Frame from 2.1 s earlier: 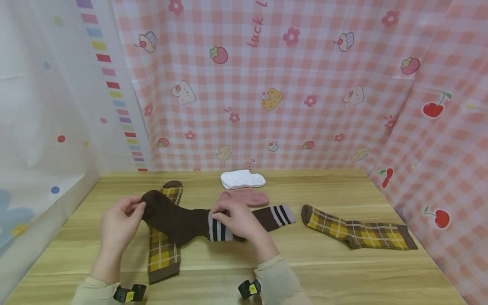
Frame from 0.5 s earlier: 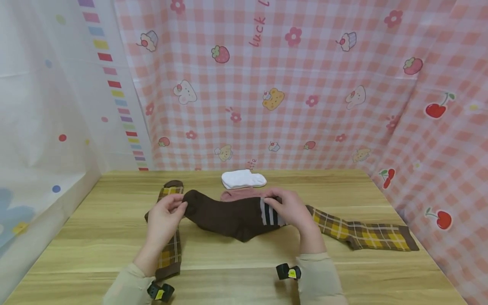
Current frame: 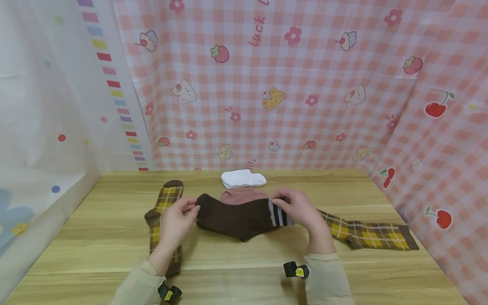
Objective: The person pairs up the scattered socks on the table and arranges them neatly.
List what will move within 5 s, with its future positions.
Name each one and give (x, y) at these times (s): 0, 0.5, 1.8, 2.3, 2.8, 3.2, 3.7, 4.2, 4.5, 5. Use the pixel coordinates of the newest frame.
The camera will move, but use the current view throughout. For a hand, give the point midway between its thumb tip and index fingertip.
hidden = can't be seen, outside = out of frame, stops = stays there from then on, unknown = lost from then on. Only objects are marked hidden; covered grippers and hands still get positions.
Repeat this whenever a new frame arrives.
left hand: (201, 202) (204, 206) (199, 214) (199, 214) (195, 210) (200, 202) (229, 216) (239, 234) (239, 240) (238, 242)
right hand: (269, 199) (270, 200) (273, 200) (272, 201) (274, 202) (275, 199) (274, 206) (271, 217) stops

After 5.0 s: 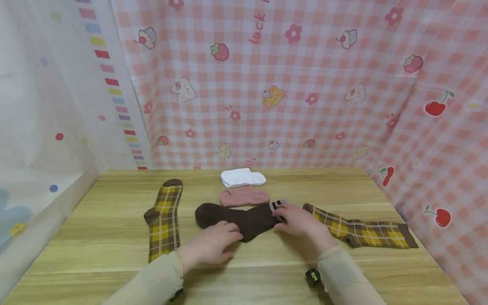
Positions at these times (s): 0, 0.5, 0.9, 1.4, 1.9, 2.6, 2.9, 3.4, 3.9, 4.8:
left hand: (238, 241) (239, 243) (238, 243) (241, 238) (246, 234) (255, 229) (258, 226) (263, 223) (273, 221) (286, 222)
right hand: (271, 218) (271, 217) (272, 216) (277, 214) (284, 212) (296, 212) (302, 212) (309, 214) (319, 214) (344, 217)

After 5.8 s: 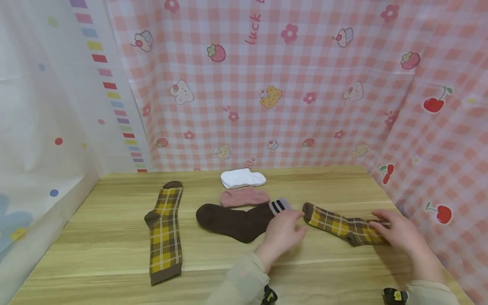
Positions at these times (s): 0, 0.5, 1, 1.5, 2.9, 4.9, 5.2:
yellow and brown plaid sock: (355, 230) (355, 230) (355, 230) (354, 230) (354, 233) (351, 239) (349, 238)
right hand: (363, 215) (374, 214) (383, 214) (386, 217) (388, 225) unknown

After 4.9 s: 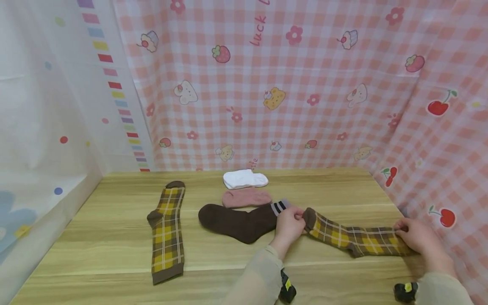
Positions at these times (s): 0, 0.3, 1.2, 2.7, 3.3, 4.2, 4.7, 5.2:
yellow and brown plaid sock: (357, 241) (355, 240) (351, 237) (331, 229) (323, 228) (314, 229) (305, 228) (297, 226)
left hand: (299, 215) (299, 215) (297, 213) (279, 205) (271, 202) (263, 201) (257, 201) (250, 201)

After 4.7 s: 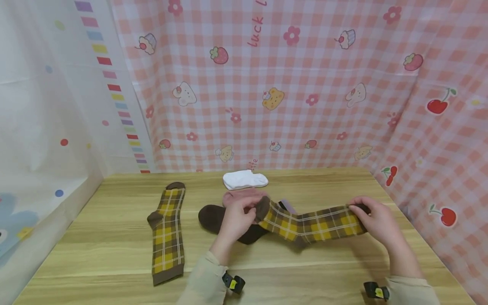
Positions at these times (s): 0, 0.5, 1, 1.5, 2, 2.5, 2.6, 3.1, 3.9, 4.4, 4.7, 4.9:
yellow and brown plaid sock: (305, 228) (296, 226) (290, 230) (281, 237) (271, 244) (263, 247) (262, 247) (255, 250) (252, 258) stops
left hand: (257, 201) (249, 201) (243, 204) (233, 210) (222, 217) (214, 220) (212, 220) (206, 225) (203, 234) stops
right hand: (343, 204) (335, 205) (326, 206) (314, 211) (303, 216) (297, 218) (296, 219) (290, 222) (288, 228) stops

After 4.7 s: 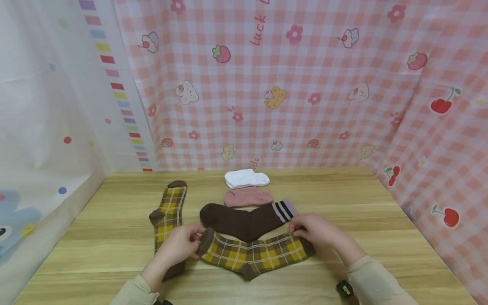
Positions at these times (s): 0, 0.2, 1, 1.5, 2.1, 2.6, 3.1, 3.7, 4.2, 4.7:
yellow and brown plaid sock: (165, 226) (165, 226) (165, 226) (165, 226) (165, 226) (165, 226) (165, 226) (165, 226) (171, 228) (174, 221)
left hand: (204, 235) (202, 235) (197, 233) (197, 228) (188, 224) (185, 234) (186, 247) (184, 259) (178, 253) (177, 233)
right hand: (290, 229) (290, 229) (292, 228) (286, 223) (272, 221) (262, 220) (254, 216) (247, 213) (239, 210) (236, 209)

